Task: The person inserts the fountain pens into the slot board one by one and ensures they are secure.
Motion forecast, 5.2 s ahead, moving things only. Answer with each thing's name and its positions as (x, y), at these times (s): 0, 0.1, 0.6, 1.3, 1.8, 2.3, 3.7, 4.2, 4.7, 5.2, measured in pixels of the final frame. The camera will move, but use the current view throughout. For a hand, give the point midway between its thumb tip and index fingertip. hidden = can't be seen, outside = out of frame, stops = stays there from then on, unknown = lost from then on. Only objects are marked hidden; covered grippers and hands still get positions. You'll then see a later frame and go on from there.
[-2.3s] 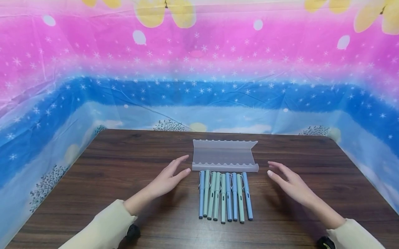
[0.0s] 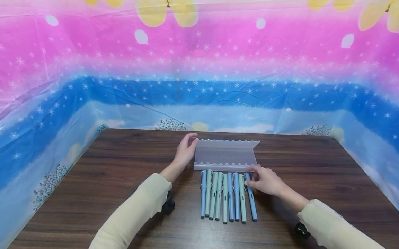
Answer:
blue fountain pen: (251, 196) (253, 197) (257, 199) (257, 191) (256, 179) (257, 169) (257, 144) stops
right hand: (239, 174) (240, 174) (243, 176) (246, 166) (249, 156) (251, 149) (252, 128) (251, 130) stops

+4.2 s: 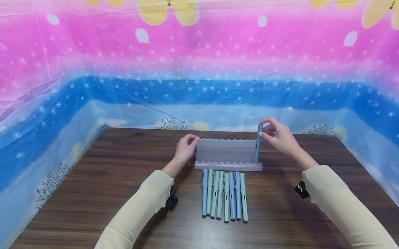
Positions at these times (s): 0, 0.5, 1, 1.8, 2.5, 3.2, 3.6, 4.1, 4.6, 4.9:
right hand: (253, 129) (251, 133) (251, 132) (250, 131) (256, 128) (255, 142) (251, 152) (243, 164) (239, 173) (238, 174)

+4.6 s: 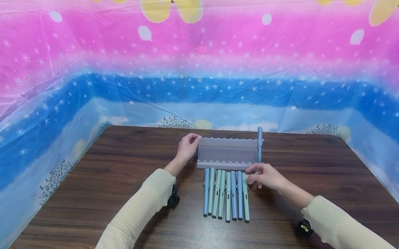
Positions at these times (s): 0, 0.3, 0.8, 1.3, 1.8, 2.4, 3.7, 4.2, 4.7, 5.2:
green fountain pen: (246, 196) (246, 197) (249, 198) (256, 199) (258, 199) (256, 191) (255, 156) (255, 148) (257, 141) (254, 143)
right hand: (241, 173) (240, 173) (239, 175) (240, 177) (242, 177) (241, 167) (244, 136) (246, 128) (249, 123) (246, 127)

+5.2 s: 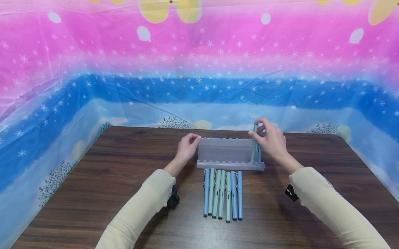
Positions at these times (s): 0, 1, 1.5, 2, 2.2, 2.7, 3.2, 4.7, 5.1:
right hand: (246, 127) (246, 132) (246, 133) (246, 132) (247, 131) (243, 139) (240, 153) (234, 172) (233, 173)

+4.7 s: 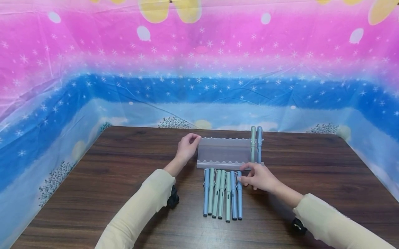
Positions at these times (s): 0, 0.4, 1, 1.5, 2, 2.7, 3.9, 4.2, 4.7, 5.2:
blue fountain pen: (239, 195) (240, 195) (243, 197) (248, 197) (249, 187) (249, 172) (248, 149) (249, 145) stops
right hand: (234, 172) (233, 173) (234, 175) (236, 173) (238, 164) (240, 151) (242, 132) (244, 129) (244, 128) (242, 133)

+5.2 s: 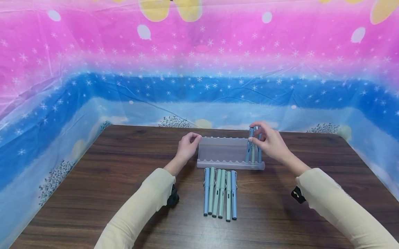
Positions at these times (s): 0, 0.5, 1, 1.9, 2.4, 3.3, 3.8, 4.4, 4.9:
right hand: (243, 133) (242, 133) (240, 134) (241, 132) (241, 132) (237, 144) (237, 152) (236, 159) (232, 166)

